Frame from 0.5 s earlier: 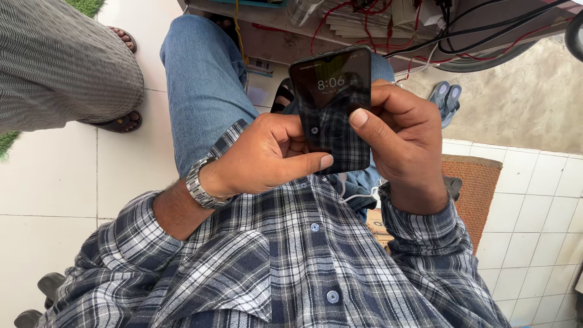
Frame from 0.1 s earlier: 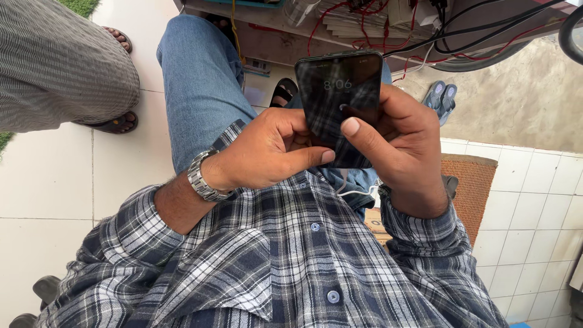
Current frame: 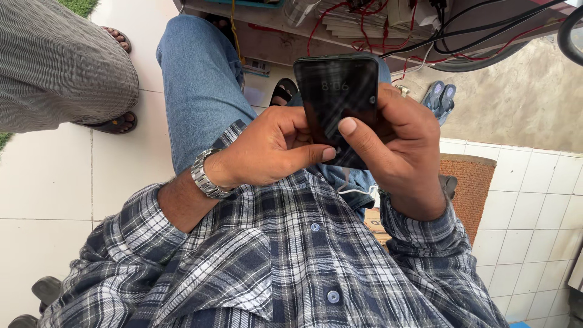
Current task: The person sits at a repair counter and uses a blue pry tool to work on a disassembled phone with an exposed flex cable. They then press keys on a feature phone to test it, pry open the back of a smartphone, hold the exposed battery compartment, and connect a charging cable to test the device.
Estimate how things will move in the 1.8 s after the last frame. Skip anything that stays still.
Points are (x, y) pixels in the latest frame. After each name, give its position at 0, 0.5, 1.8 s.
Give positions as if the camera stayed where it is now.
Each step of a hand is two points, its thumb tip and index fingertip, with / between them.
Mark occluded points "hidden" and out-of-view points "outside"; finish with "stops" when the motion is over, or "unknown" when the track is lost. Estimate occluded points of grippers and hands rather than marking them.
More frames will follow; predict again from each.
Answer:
black smartphone with exposed back: (338, 109) (285, 73) (469, 137)
white charging cable: (353, 191) (378, 124) (392, 131)
left hand: (330, 156)/(342, 137) (251, 81)/(296, 54) (282, 47)/(327, 68)
right hand: (344, 121)/(344, 98) (274, 112)/(289, 67) (484, 186)/(478, 173)

